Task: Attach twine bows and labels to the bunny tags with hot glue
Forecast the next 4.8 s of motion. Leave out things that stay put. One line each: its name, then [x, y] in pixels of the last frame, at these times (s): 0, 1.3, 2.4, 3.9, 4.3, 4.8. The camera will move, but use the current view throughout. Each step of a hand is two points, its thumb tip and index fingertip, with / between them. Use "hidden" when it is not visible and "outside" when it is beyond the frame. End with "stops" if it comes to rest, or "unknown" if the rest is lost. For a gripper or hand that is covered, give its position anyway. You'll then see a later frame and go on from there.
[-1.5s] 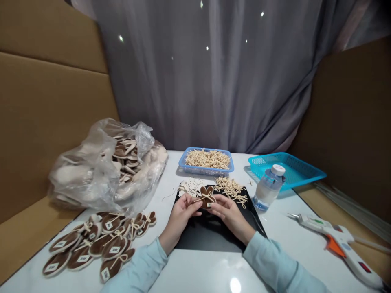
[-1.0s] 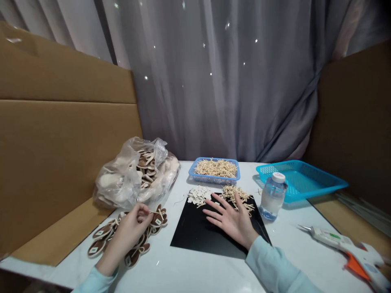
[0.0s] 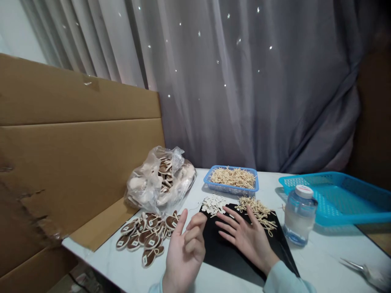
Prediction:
plain brown and cream bunny tag: hidden hidden [186, 184] [227, 220] [226, 223] [223, 222]
right hand: [246, 205]/[223, 207] [231, 216]/[231, 218] [231, 214]/[229, 217] [226, 221]/[222, 214] [226, 223]/[221, 218] [226, 226]/[225, 222]

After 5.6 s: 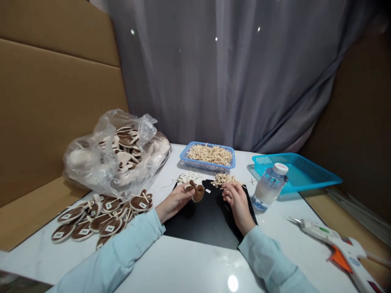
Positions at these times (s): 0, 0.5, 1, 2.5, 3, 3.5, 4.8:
plain brown and cream bunny tag: [196, 192] [196, 192] [197, 193] hidden hidden hidden [183, 175]
right hand: [225, 183]/[226, 187] [229, 192]/[228, 187] [228, 187]/[225, 185] unknown

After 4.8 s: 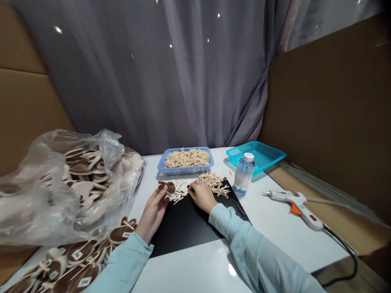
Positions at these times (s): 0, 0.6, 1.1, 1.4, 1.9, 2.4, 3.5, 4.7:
plain brown and cream bunny tag: [167, 187] [173, 189] [174, 190] [175, 191] [198, 199] [257, 202] [255, 198] [257, 203]
left hand: [167, 187]/[166, 185] [172, 188]/[172, 185] [175, 189]/[174, 186] [176, 190]/[176, 187] [198, 197]/[198, 194] [260, 202]/[258, 200] [257, 200]/[254, 197] [257, 205]/[255, 202]
right hand: [191, 191]/[189, 193] [248, 156]/[249, 156] [243, 196]/[246, 196] [247, 197]/[250, 201] [261, 197]/[256, 200] [275, 205]/[271, 209] [266, 221]/[263, 227] [255, 221]/[250, 223]

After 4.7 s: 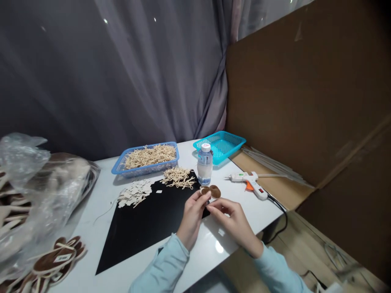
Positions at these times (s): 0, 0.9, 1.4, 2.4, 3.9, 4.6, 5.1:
plain brown and cream bunny tag: [212, 192] [208, 195] [203, 191] [200, 192] stops
left hand: [211, 194]/[211, 191] [206, 194]/[207, 193] [202, 191]/[203, 193] [202, 192]/[201, 192] [195, 189]/[195, 188] stops
right hand: [210, 209]/[207, 212] [208, 183]/[210, 185] [199, 206]/[196, 200] [202, 187]/[203, 191] [208, 190]/[210, 190] [196, 192]/[195, 196] [200, 185]/[198, 190]

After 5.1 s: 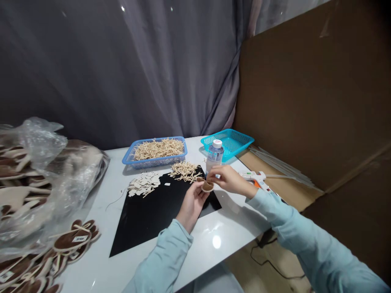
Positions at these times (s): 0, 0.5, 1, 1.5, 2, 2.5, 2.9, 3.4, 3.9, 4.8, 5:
plain brown and cream bunny tag: [207, 186] [207, 186] [207, 183] [205, 183] [204, 183] [206, 183] [205, 187] [206, 186] [206, 196] [200, 182] [200, 182]
left hand: [203, 182]/[202, 182] [207, 183]/[206, 182] [209, 182]/[209, 179] [208, 182]/[207, 180] [207, 180]/[207, 180] [205, 178]/[207, 177] [206, 180]/[207, 180] [206, 180]/[207, 178] [206, 187]/[207, 190] [200, 174]/[200, 174] [201, 175]/[203, 177]
right hand: [209, 179]/[207, 183] [210, 179]/[211, 185] [210, 180]/[209, 183] [207, 183]/[209, 186] [207, 186]/[207, 190] [205, 165]/[206, 171] [205, 166]/[208, 171] [207, 167]/[209, 173] [208, 166]/[209, 172] [207, 165]/[203, 171] [206, 165]/[204, 170]

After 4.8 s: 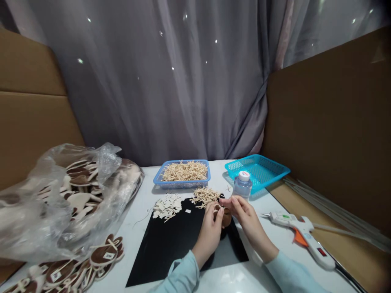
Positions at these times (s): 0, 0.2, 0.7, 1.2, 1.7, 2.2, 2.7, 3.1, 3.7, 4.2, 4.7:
plain brown and cream bunny tag: [224, 217] [224, 217] [224, 229] [224, 225] [221, 216] [223, 222] [223, 222] [217, 227] outside outside outside
left hand: [225, 207]/[224, 206] [226, 209]/[227, 211] [229, 219]/[231, 220] [228, 214]/[227, 220] [221, 204]/[228, 210] [230, 217]/[226, 225] [228, 216]/[226, 224] [222, 215]/[223, 224] outside outside outside
right hand: [232, 198]/[227, 203] [232, 198]/[229, 203] [226, 204]/[228, 212] [230, 199]/[230, 209] [233, 197]/[230, 203] [225, 204]/[225, 217] [229, 200]/[227, 211] [242, 233]/[240, 213] outside outside outside

